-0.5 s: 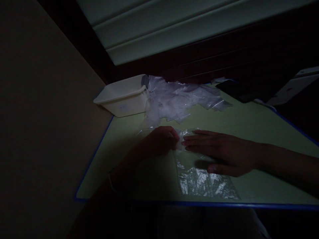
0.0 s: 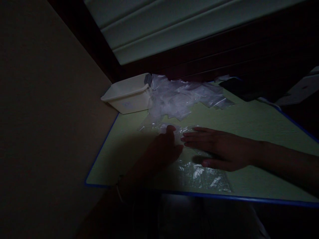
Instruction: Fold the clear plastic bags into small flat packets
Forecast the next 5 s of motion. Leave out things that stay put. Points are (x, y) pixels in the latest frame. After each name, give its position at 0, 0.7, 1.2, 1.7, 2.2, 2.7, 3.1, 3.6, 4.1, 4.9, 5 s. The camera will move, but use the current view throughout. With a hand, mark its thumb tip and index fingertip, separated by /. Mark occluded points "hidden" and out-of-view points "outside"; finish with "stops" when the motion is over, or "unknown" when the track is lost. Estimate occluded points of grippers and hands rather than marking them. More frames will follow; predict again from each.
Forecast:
left hand: (181, 146)/(176, 131) (183, 167)/(176, 144) (178, 154)/(174, 134) (181, 153)/(178, 135) (185, 155)/(189, 141) (187, 157)/(187, 140) (188, 157)/(187, 141) (188, 156)/(188, 138) (184, 152)/(185, 135) (184, 179)/(189, 154) (184, 188)/(188, 160)
right hand: (204, 167)/(184, 146) (203, 166)/(184, 145) (203, 167)/(184, 146) (204, 166)/(185, 143) (203, 166)/(184, 143) (204, 160)/(189, 143) (204, 159)/(188, 138) (203, 162)/(189, 148) stops

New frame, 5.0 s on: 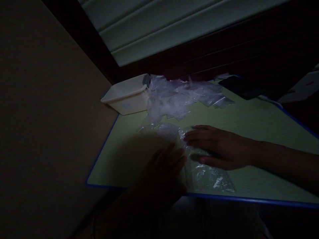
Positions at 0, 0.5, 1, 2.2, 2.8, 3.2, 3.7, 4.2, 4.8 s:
clear plastic bag: (201, 163) (202, 162) (201, 162) (201, 162) (201, 163) (201, 163) (202, 162) (200, 156) (199, 155)
left hand: (183, 189)/(187, 160) (182, 233)/(193, 196) (187, 167)/(187, 146) (175, 143)/(177, 143) (180, 136)/(178, 131) (172, 134)/(175, 136) (184, 136)/(179, 139) (182, 133)/(177, 135) (184, 136)/(179, 137)
right hand: (201, 163)/(186, 148) (200, 162)/(186, 148) (201, 162)/(186, 147) (201, 163)/(187, 148) (201, 164)/(186, 148) (200, 164)/(186, 148) (200, 164)/(185, 147) (210, 145)/(203, 145) (209, 148)/(196, 142)

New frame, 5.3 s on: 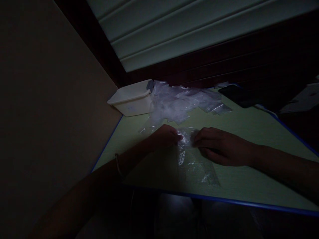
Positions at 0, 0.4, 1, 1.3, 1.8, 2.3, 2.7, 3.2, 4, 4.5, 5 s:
clear plastic bag: (194, 157) (194, 157) (193, 157) (194, 157) (194, 157) (196, 158) (195, 158) (183, 149) (190, 146) (188, 141) (188, 146)
left hand: (182, 138)/(176, 142) (182, 138)/(175, 143) (182, 139)/(174, 142) (180, 140)/(175, 142) (183, 140)/(176, 140) (187, 138)/(182, 134) (186, 136)/(180, 130) (183, 132)/(183, 129) (196, 135)/(197, 122) (206, 168)/(199, 154) (204, 173)/(199, 157)
right hand: (205, 151)/(193, 150) (205, 152)/(191, 149) (204, 152)/(192, 149) (203, 152)/(191, 147) (202, 153)/(190, 147) (203, 153)/(192, 149) (202, 153)/(193, 149) (203, 156)/(192, 152) (202, 133)/(201, 133) (204, 137)/(203, 137) (209, 146)/(206, 145)

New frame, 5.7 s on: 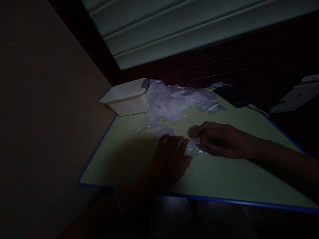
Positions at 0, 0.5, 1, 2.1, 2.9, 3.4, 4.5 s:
clear plastic bag: (184, 147) (182, 146) (181, 150) (182, 152) (181, 153) (180, 152) (187, 148)
left hand: (191, 157)/(190, 144) (219, 181)/(209, 156) (214, 190)/(206, 162) (212, 189)/(204, 164) (214, 189)/(205, 163) (183, 186)/(178, 164) (189, 159)/(186, 164)
right hand: (205, 147)/(201, 147) (205, 147)/(203, 147) (208, 154)/(205, 153) (210, 154)/(207, 155) (210, 158)/(200, 157) stops

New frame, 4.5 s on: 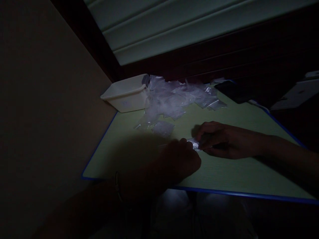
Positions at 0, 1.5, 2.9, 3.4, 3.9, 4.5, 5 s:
clear plastic bag: (186, 143) (195, 138) (186, 134) (188, 139) (186, 140) (186, 138) (187, 140)
left hand: (189, 154)/(186, 159) (198, 141)/(193, 140) (184, 132)/(179, 140) (190, 135)/(184, 143) (188, 139)/(181, 146) (175, 143)/(175, 152) (177, 145)/(176, 156)
right hand: (208, 152)/(200, 153) (203, 140)/(202, 141) (203, 131)/(204, 132) (202, 132)/(194, 131) (201, 127)/(198, 131) (203, 123)/(201, 127) (202, 124)/(199, 130)

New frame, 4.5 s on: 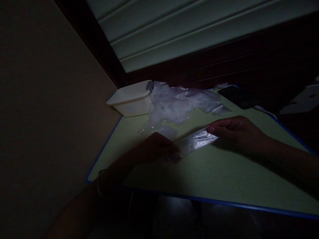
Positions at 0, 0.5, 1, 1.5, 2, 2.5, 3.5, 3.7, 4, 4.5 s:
clear plastic bag: (189, 144) (191, 146) (191, 145) (194, 149) (192, 150) (193, 150) (195, 150) (199, 139) (202, 135) (196, 128)
left hand: (179, 149)/(179, 159) (181, 152)/(180, 162) (165, 139)/(168, 144) (198, 150)/(192, 150) (180, 156)/(176, 158) (172, 158)/(167, 163) (201, 142)/(189, 148) (203, 129)/(197, 135) (201, 123)/(198, 131) (193, 116)/(189, 127)
right hand: (207, 130)/(205, 134) (206, 131)/(203, 136) (207, 129)/(206, 135) (207, 135)/(206, 140) (206, 133)/(206, 138) (206, 135)/(207, 139) (207, 125)/(206, 136) (205, 125)/(205, 133) (205, 123)/(208, 129) (200, 136)/(208, 144)

